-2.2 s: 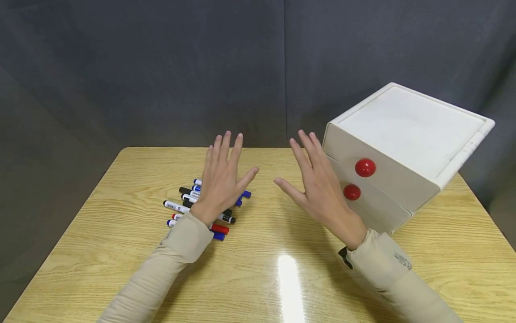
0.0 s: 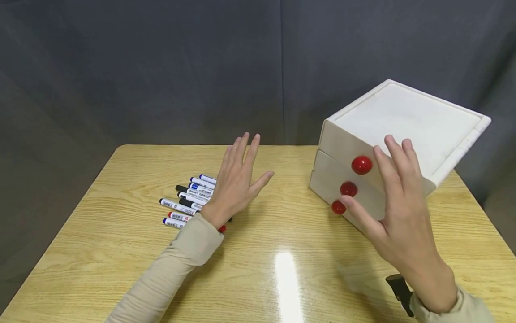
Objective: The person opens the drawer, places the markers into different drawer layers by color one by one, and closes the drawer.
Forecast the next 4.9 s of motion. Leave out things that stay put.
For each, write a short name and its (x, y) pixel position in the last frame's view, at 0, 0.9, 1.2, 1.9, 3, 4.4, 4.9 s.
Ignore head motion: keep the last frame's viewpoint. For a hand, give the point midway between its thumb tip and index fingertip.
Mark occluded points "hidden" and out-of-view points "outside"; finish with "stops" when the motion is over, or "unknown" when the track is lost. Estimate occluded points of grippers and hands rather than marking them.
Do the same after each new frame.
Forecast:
white drawer with red knob: (369, 161) (369, 161) (369, 161) (369, 161) (366, 160) (353, 158) (354, 158)
right hand: (356, 172) (398, 167) (412, 163) (424, 169) (415, 178) (400, 178) unknown

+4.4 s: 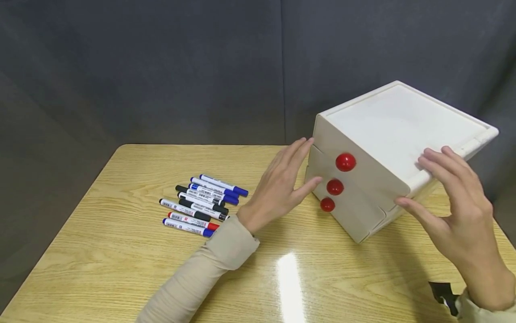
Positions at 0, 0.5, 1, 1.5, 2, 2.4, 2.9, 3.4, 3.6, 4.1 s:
left hand: (314, 159) (327, 160) (337, 164) (343, 165) (347, 166) (346, 163) (346, 164) (343, 165) stops

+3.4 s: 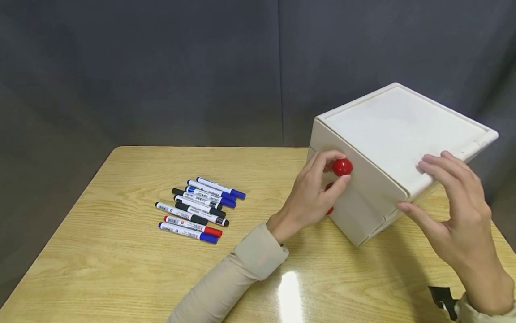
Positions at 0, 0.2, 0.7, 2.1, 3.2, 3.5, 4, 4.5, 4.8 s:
white drawer with red knob: (352, 163) (352, 165) (349, 166) (341, 171) (336, 177) (334, 179) (331, 180) stops
left hand: (342, 168) (341, 169) (339, 170) (319, 180) (307, 187) (302, 189) (298, 192) (294, 194) (293, 194)

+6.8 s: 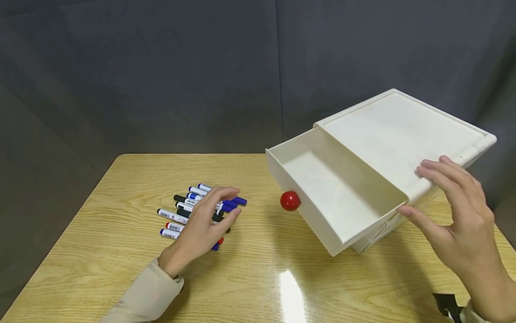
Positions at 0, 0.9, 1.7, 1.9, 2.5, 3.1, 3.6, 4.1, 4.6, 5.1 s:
blue-capped marker: (175, 234) (175, 234) (175, 234) (175, 234) (175, 234) (175, 234) (175, 234) (190, 240) stops
left hand: (243, 199) (222, 207) (204, 213) (201, 214) (191, 217) (184, 222) (180, 225) (182, 230) (182, 236) (181, 234)

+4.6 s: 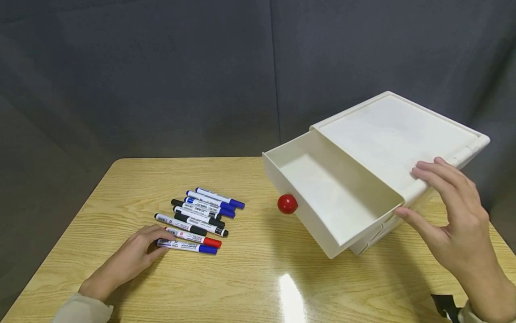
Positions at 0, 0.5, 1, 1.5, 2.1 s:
blue-capped marker: (186, 246) (187, 247) (190, 243) (190, 234) (195, 224)
left hand: (179, 240) (179, 238) (182, 235) (182, 227) (184, 219)

